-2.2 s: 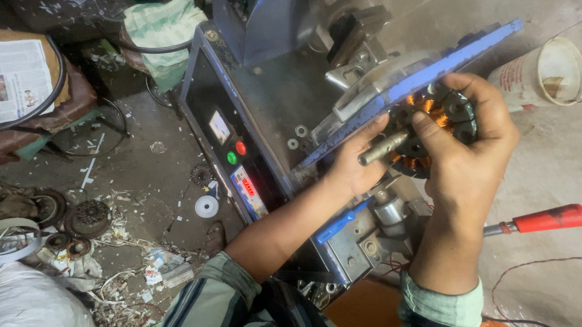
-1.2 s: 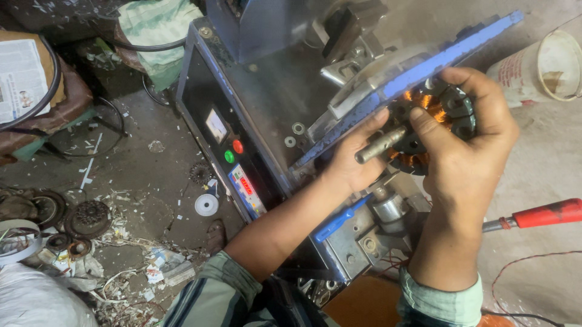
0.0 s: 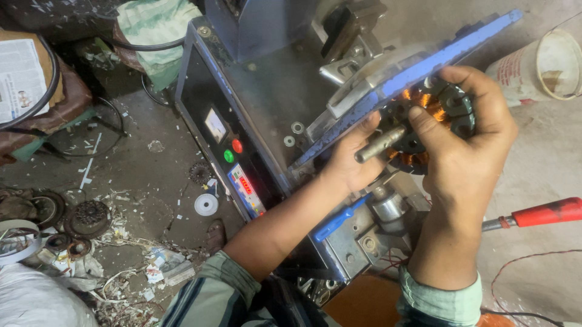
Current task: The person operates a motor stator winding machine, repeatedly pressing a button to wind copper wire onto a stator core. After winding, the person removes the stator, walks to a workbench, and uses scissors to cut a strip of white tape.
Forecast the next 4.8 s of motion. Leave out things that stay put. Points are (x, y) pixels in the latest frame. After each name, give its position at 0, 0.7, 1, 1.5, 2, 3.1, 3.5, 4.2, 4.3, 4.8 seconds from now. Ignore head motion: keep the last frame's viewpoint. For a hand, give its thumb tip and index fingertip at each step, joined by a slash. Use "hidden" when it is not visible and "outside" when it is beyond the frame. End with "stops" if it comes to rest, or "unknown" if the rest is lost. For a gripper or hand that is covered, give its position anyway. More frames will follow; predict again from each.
left hand: (373, 114)/(392, 105) (374, 109)/(393, 99) (374, 111)/(392, 103) (376, 111)/(393, 101) (375, 113)/(391, 103) (259, 303)/(311, 288) (207, 11)/outside outside outside (270, 30)/(295, 10)

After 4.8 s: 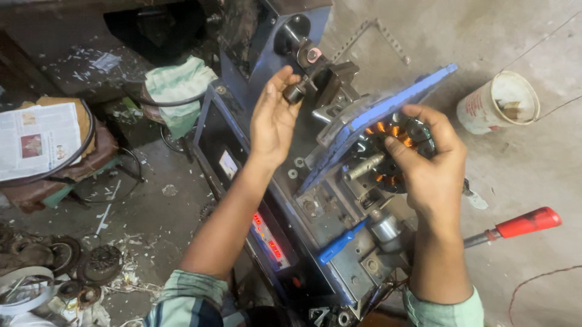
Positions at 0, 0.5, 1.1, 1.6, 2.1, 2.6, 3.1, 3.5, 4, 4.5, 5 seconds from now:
stator with copper coils and steel shaft: (393, 153) (394, 153) (406, 178) (404, 176) (410, 176) (410, 174) (416, 172) (415, 171) (422, 177) (415, 177) (405, 164)
left hand: (268, 83)/(288, 67) (379, 190)/(354, 139) (375, 191)/(391, 165) (384, 173)/(384, 142) (400, 167)/(412, 129) (398, 161)/(399, 126) (401, 155)/(407, 141) (402, 173)/(416, 160) (403, 178)/(415, 166) (384, 150)/(404, 144) (392, 160)/(393, 144)
right hand: (389, 140)/(405, 114) (390, 141)/(406, 113) (411, 187)/(449, 173) (410, 176)/(432, 157) (416, 171)/(438, 154) (416, 171)/(438, 154) (423, 171)/(446, 154) (419, 170)/(442, 153) (434, 179)/(457, 156) (433, 177)/(456, 155) (414, 159)/(434, 136)

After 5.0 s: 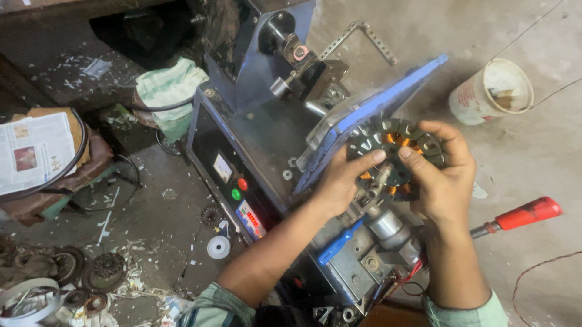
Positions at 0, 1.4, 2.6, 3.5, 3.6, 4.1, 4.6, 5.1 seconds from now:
stator with copper coils and steel shaft: (395, 158) (388, 149) (379, 145) (388, 134) (387, 133) (385, 139) (393, 140) (392, 147)
left hand: (381, 154)/(383, 138) (361, 147)/(372, 139) (243, 187)/(234, 169) (241, 179)/(233, 160) (245, 180)/(236, 160) (250, 185)/(244, 168) (352, 165)/(350, 142) (354, 141)/(379, 128)
right hand: (404, 153)/(422, 128) (380, 132)/(395, 110) (374, 128)/(387, 106) (384, 124)/(400, 99) (381, 123)/(398, 99) (381, 121)/(397, 100) (386, 123)/(402, 107) (384, 132)/(401, 116)

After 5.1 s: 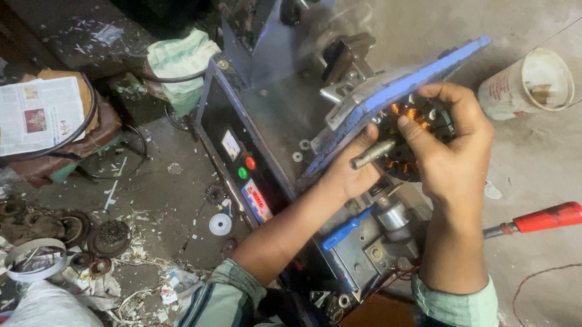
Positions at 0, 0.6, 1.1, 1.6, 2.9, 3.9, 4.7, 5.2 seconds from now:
left hand: (367, 127)/(395, 116) (369, 130)/(392, 121) (372, 132)/(391, 121) (369, 132)/(386, 124) stops

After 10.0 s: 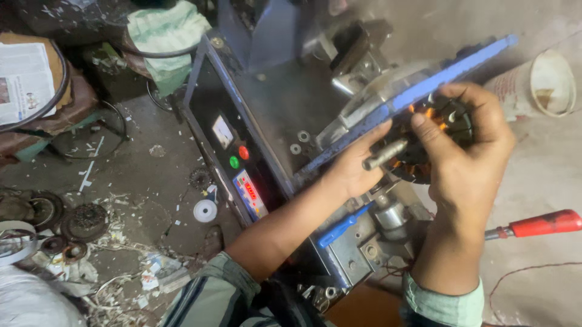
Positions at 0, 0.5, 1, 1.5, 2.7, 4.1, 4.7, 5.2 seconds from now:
stator with copper coils and steel shaft: (425, 137) (417, 131) (417, 126) (412, 127) (424, 128) (437, 167) stops
metal winding arm with counterweight: hidden (337, 13) (340, 19) (319, 32) (324, 22) stops
left hand: (382, 122)/(396, 115) (250, 196)/(275, 178) (295, 15)/outside (298, 6)/outside (285, 163)/(296, 140) (408, 158)/(411, 153) (413, 161)/(415, 150) (417, 162)/(415, 154)
right hand: (418, 119)/(444, 97) (413, 112)/(441, 83) (414, 109)/(436, 79) (407, 110)/(429, 80) (421, 110)/(448, 78) (434, 176)/(467, 146) (433, 175)/(462, 149) (432, 176)/(460, 148)

